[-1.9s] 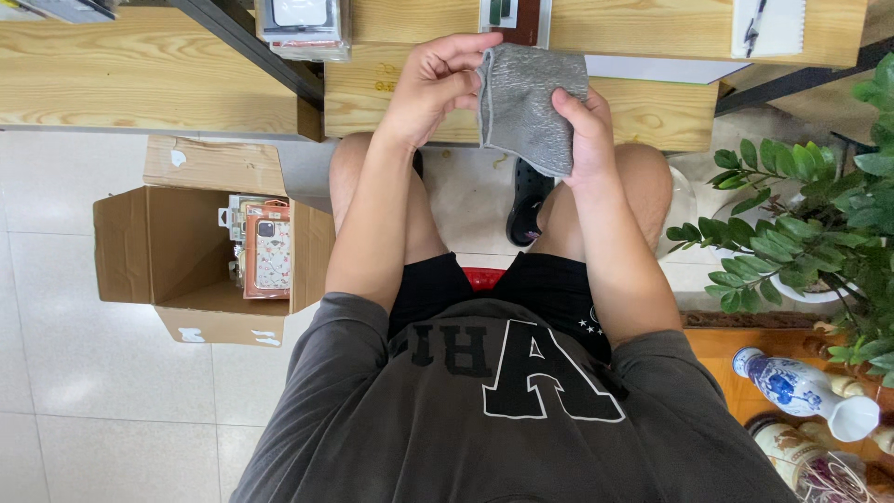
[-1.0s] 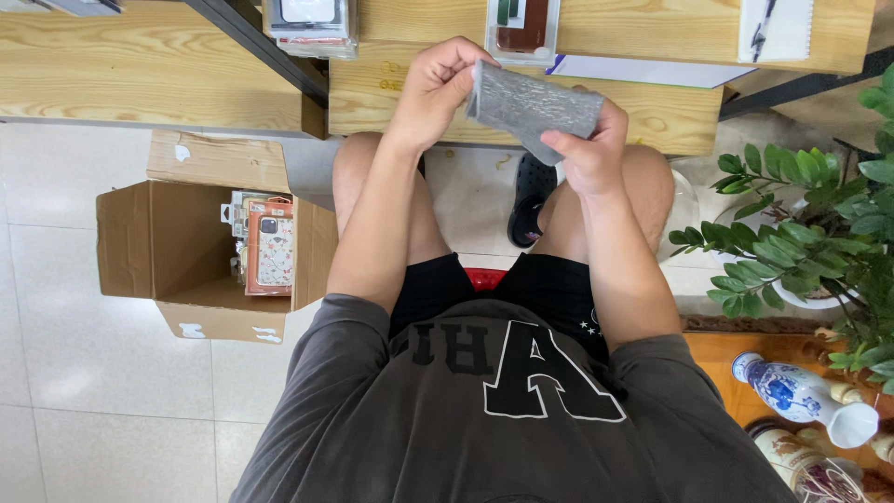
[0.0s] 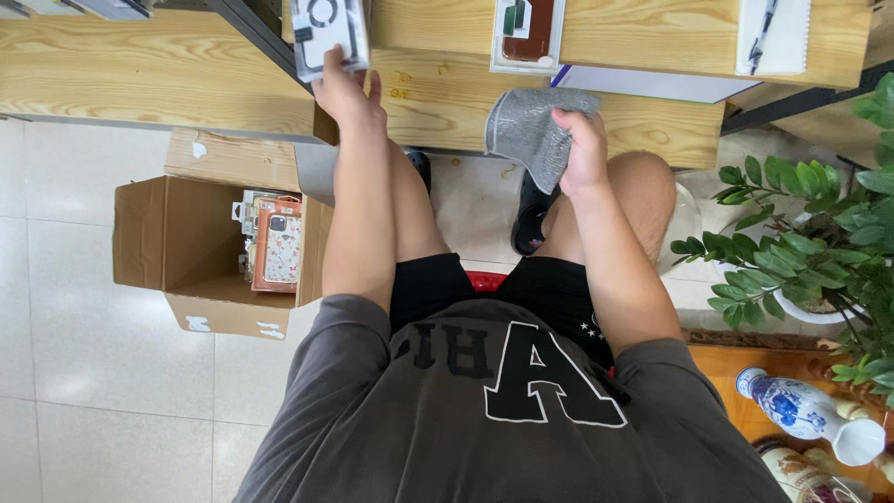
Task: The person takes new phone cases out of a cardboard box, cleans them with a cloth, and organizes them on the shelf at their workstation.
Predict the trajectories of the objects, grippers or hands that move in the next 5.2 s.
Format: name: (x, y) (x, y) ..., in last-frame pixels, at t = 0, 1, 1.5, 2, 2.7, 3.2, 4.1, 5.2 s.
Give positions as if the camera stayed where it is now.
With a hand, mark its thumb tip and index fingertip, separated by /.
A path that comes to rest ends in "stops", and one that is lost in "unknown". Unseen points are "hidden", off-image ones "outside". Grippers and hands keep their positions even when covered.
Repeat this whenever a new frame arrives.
gray cleaning cloth: (535, 131) (580, 106) (547, 118) (535, 122) (493, 120) (516, 119) (458, 153) (516, 116)
packaged white phone case with black ring: (328, 28) (528, 83) (465, 93) (457, 111) (483, 103) (503, 89) (424, 94) (498, 132)
left hand: (339, 57)/(334, 66) (493, 112)/(502, 107) (447, 107)/(459, 81) (416, 116)/(481, 77) (473, 134)/(487, 79) (495, 166)/(497, 105) (394, 94)/(441, 74) (454, 131)/(492, 100)
right hand: (558, 119)/(560, 110) (551, 112)/(563, 88) (525, 123)/(538, 107) (549, 108)/(547, 104) (507, 152)/(502, 107) (523, 118)/(537, 59) (435, 194)/(450, 141) (461, 161)/(474, 99)

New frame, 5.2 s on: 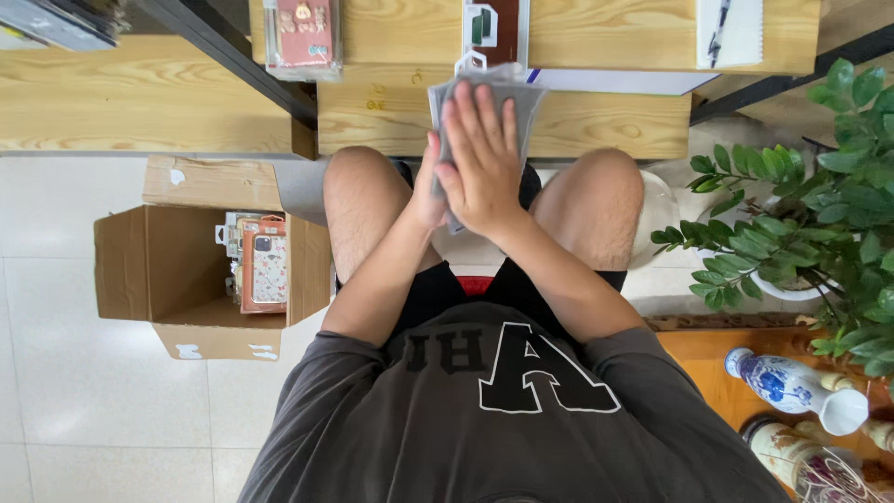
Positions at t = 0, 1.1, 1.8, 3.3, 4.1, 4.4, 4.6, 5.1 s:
gray cleaning cloth: (492, 123) (464, 171) (467, 168) (492, 136) (475, 131) (523, 107) (475, 115) (455, 156)
packaged white phone case with black ring: (475, 140) (421, 125) (429, 124) (422, 150) (458, 155) (458, 153) (454, 167) (443, 139)
left hand: (432, 141)/(467, 109) (374, 121)/(419, 99) (382, 115)/(435, 98) (368, 133)/(452, 100) (431, 138)/(474, 119) (427, 141)/(475, 123) (444, 139)/(467, 131) (397, 125)/(479, 118)
right hand: (442, 170)/(450, 110) (467, 164)/(480, 118) (472, 158)/(488, 112) (486, 170)/(499, 122) (455, 167)/(463, 125) (543, 119)/(545, 97) (443, 166)/(444, 137) (429, 218)/(418, 181)

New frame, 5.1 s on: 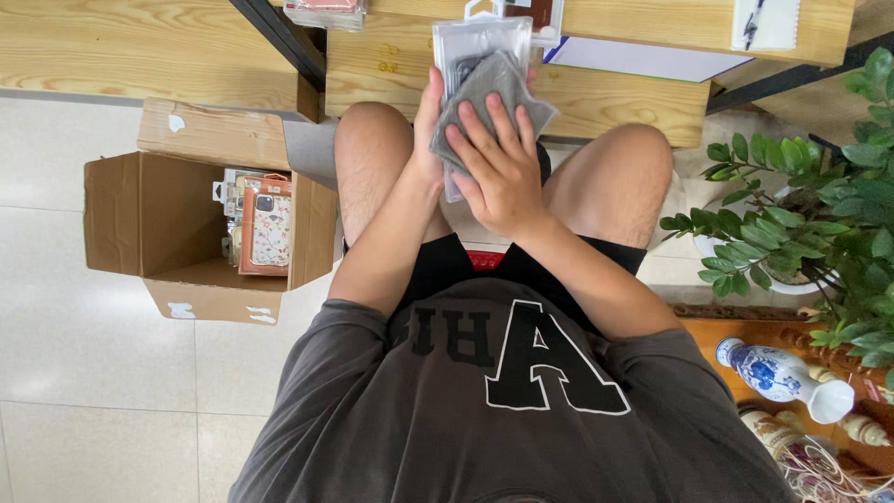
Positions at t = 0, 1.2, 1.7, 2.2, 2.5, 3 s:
gray cleaning cloth: (490, 112) (470, 166) (507, 64) (484, 148) (558, 150) (539, 125)
packaged white phone case with black ring: (479, 92) (458, 82) (469, 107) (442, 83) (436, 65) (468, 70)
left hand: (432, 72)/(519, 72) (408, 66)/(492, 52) (435, 75)/(490, 67) (385, 57)/(472, 28) (359, 64)/(427, 8) (389, 84)/(457, 19)
right hand: (456, 177)/(448, 136) (456, 212)/(433, 191) (479, 118)/(476, 74) (481, 193)/(473, 168) (585, 168)/(581, 200) (508, 204)/(515, 165)

